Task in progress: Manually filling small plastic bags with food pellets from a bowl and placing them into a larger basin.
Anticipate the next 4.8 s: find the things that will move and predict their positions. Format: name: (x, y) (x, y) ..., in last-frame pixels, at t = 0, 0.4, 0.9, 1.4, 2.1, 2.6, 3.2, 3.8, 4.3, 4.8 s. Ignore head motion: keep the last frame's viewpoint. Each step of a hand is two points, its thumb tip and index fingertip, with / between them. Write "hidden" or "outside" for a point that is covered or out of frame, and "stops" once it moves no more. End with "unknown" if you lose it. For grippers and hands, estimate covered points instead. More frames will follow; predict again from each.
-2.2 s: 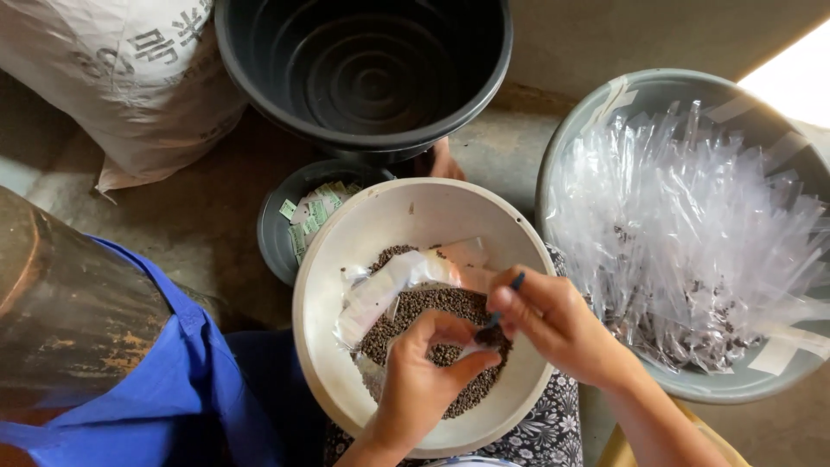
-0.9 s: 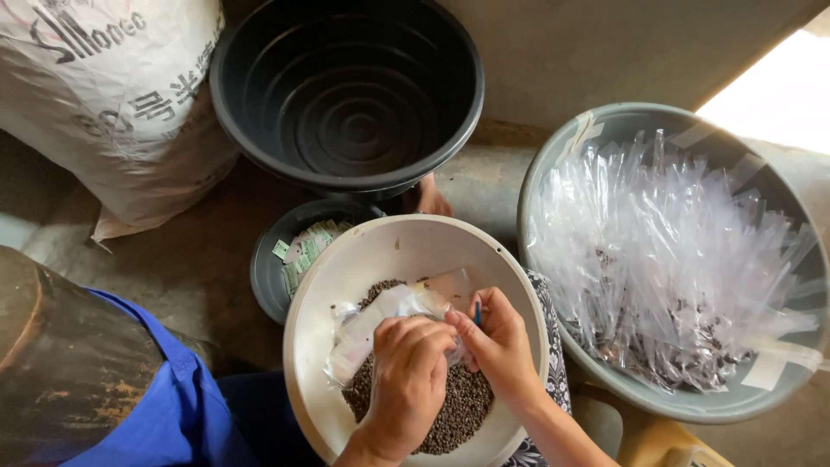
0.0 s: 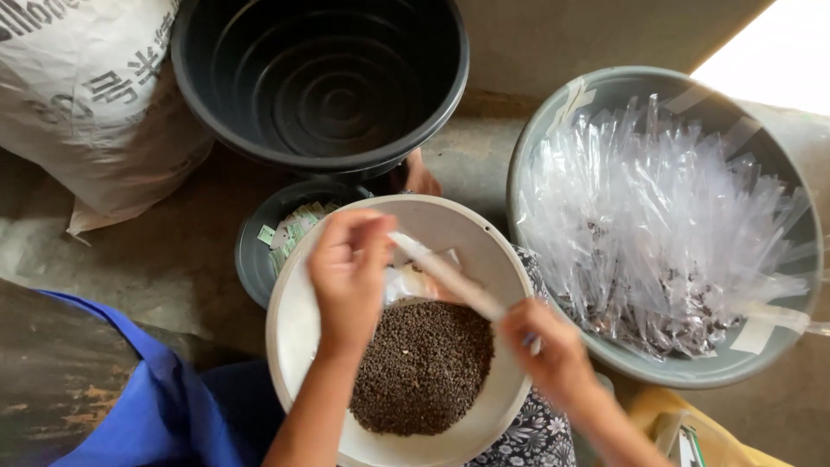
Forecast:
small blue scoop: (533, 344) (484, 321) (430, 297) (471, 330) (606, 243) (584, 266) (473, 291) (473, 336) (607, 264) (576, 276)
small clear plastic bag: (447, 276) (599, 241) hidden hidden hidden hidden hidden hidden hidden hidden
small clear plastic bag: hidden hidden (390, 366) (444, 374) (548, 340) (490, 281) (439, 297) (436, 310) (596, 228) hidden
left hand: (390, 226)/(388, 220) (464, 295)/(466, 299) (428, 393)/(381, 375) (470, 384)/(442, 362) (424, 341)/(428, 357) (460, 299)/(464, 317) (439, 299)/(440, 287) (418, 286)/(423, 286) (463, 299)/(463, 305) (459, 332)/(448, 322)
right hand: (504, 334)/(502, 335) (610, 267)/(593, 270) (430, 315)/(421, 309) (469, 309)/(471, 330) (582, 240)/(580, 244) (544, 256)/(544, 265) (449, 293)/(451, 283) (442, 334)/(438, 335) (591, 263)/(602, 253) (432, 312)/(423, 302)

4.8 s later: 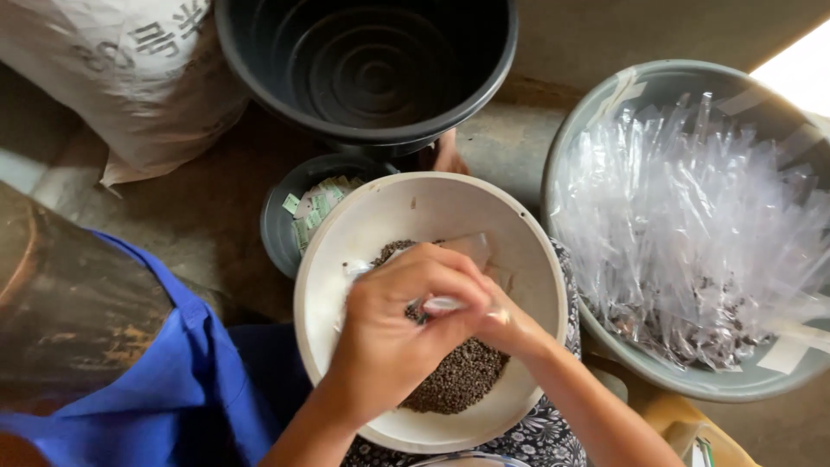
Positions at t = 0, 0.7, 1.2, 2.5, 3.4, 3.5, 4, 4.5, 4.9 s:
small blue scoop: (603, 275) (523, 299) (473, 286) (565, 277) (485, 302) (507, 290) (493, 355) (642, 270) (593, 276)
small clear plastic bag: (444, 306) (481, 359) (462, 325) (505, 293) (454, 296) (480, 306) (418, 277) (632, 233) hidden
left hand: (492, 320)/(483, 309) (503, 351)/(485, 318) (495, 353)/(472, 336) (499, 316)/(498, 331) (462, 301)/(462, 289) (476, 331)/(473, 311) (366, 214)/(370, 217) (480, 288)/(484, 292) (499, 315)/(493, 302)
right hand: (452, 299)/(444, 288) (544, 284)/(518, 303) (471, 312)/(458, 298) (529, 271)/(527, 275) (463, 305)/(459, 299) (484, 298)/(479, 294) (468, 343)/(468, 356) (629, 268)/(627, 262) (448, 316)/(440, 307)

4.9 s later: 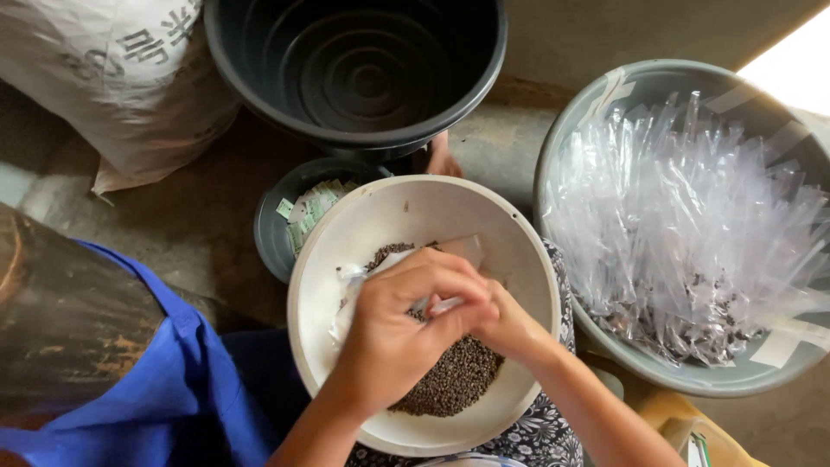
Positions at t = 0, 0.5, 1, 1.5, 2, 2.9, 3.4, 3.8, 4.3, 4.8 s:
small blue scoop: (587, 278) (499, 289) (457, 333) (476, 375) (478, 298) (608, 269) (500, 303) (455, 311) (552, 276) (536, 304)
small clear plastic bag: (444, 306) (449, 380) (436, 301) (432, 314) (449, 311) (572, 196) hidden hidden hidden hidden
small clear plastic bag: hidden hidden hidden hidden hidden hidden (475, 287) (398, 324) (474, 339) (491, 308)
left hand: (493, 318)/(487, 305) (472, 365)/(451, 360) (479, 304)/(446, 282) (416, 282)/(424, 268) (447, 295)/(443, 286) (472, 218)/(470, 209) (487, 281)/(487, 279) (442, 344)/(381, 307) (498, 346)/(476, 308) (502, 336)/(500, 336)
right hand: (444, 320)/(436, 310) (499, 268)/(489, 291) (444, 348)/(446, 336) (466, 370)/(442, 354) (452, 301)/(454, 300) (590, 266)/(584, 267) (517, 285)/(501, 261) (456, 331)/(447, 332) (566, 259)/(542, 274) (502, 299)/(503, 305)

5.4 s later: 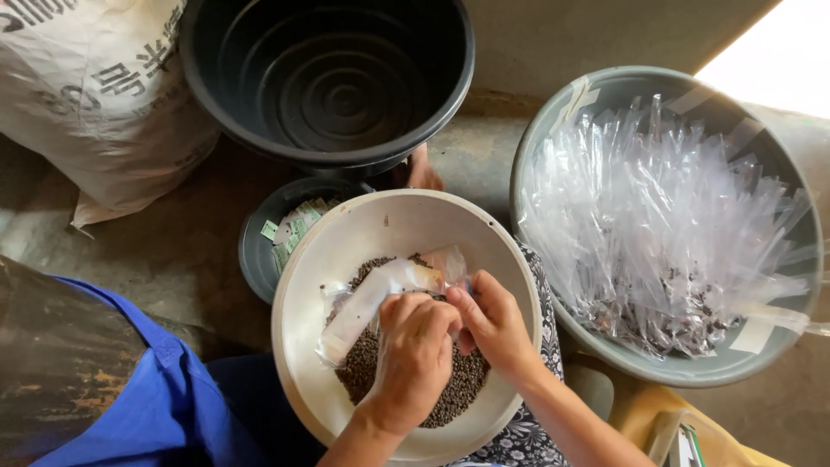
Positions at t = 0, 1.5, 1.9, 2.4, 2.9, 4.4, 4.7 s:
small blue scoop: (468, 287) (563, 294) (536, 303) (483, 320) (482, 329) (493, 364) (612, 278)
small clear plastic bag: hidden (450, 270) (408, 337) (456, 362) (459, 311) (407, 281) (596, 242)
left hand: (448, 321)/(456, 326) (475, 286)/(479, 285) (430, 362)/(398, 347) (485, 371)/(456, 341) (508, 355)/(466, 269) (351, 226)/(348, 223) (477, 295)/(480, 297)
right hand: (453, 294)/(458, 305) (579, 260)/(554, 271) (442, 318)/(446, 320) (482, 304)/(478, 316) (453, 334)/(450, 336) (465, 354)/(464, 364) (597, 271)/(600, 277)

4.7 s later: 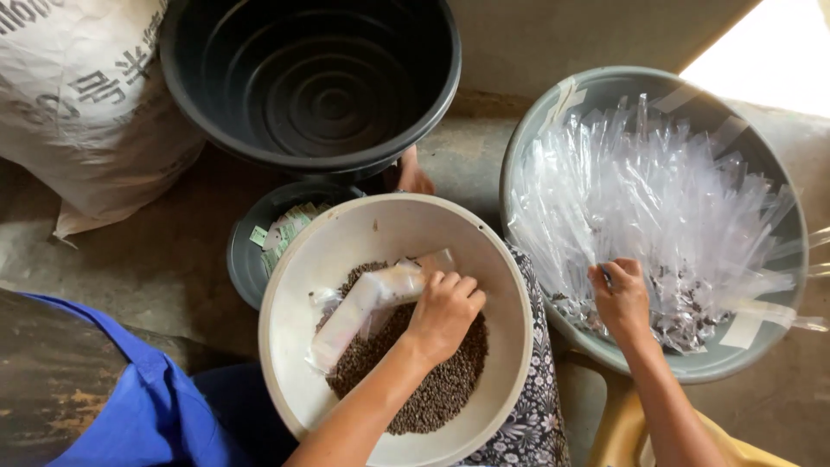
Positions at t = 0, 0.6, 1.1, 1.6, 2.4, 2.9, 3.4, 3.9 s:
small blue scoop: (606, 275) (551, 287) (469, 305) (473, 300) (480, 294) (502, 317) (504, 369) (593, 281)
small clear plastic bag: hidden (432, 320) (434, 376) (435, 318) (455, 331) (470, 329) (415, 281) (577, 236)
left hand: (472, 296)/(475, 298) (446, 340)/(432, 326) (449, 391)/(435, 378) (459, 336)/(432, 320) (448, 338)/(456, 328) (467, 362)/(464, 343) (379, 236)/(381, 237) (458, 287)/(455, 286)
right hand: (592, 269)/(594, 275) (429, 333)/(413, 314) (467, 288)/(460, 320) (429, 362)/(413, 353) (468, 298)/(456, 298) (480, 327)/(475, 318) (473, 358)/(471, 366) (590, 266)/(563, 274)

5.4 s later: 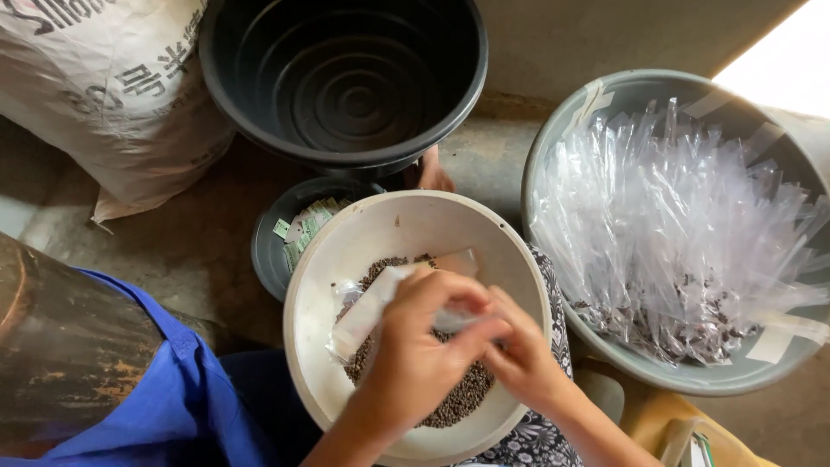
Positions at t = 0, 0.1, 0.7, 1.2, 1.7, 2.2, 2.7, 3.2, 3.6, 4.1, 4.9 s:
small blue scoop: hidden hidden (494, 285) (508, 342) (529, 355) (587, 290) (467, 299) (507, 309) (477, 334) (470, 391) (505, 322)
small clear plastic bag: (454, 318) (496, 326) (480, 294) (464, 352) (454, 277) (633, 261) (637, 282) stops
small clear plastic bag: hidden hidden hidden hidden hidden (461, 268) (426, 328) (480, 365) (451, 313) (425, 331) (460, 328)
left hand: (500, 324)/(488, 307) (515, 348)/(507, 299) (467, 326)/(479, 325) (452, 329)/(449, 327) (395, 219)/(397, 213) (471, 268)/(472, 269) (431, 359)/(399, 339) (497, 360)/(474, 330) (482, 311)/(460, 293) (414, 290)/(423, 266) (456, 346)/(463, 332)
right hand: (467, 343)/(454, 314) (481, 328)/(484, 323) (477, 292)/(476, 303) (483, 347)/(476, 374) (496, 342)/(494, 344) (601, 264)/(569, 270) (461, 311)/(465, 321) (507, 297)/(501, 314) (454, 347)/(454, 326) (475, 384)/(434, 375) (475, 325)/(468, 328)

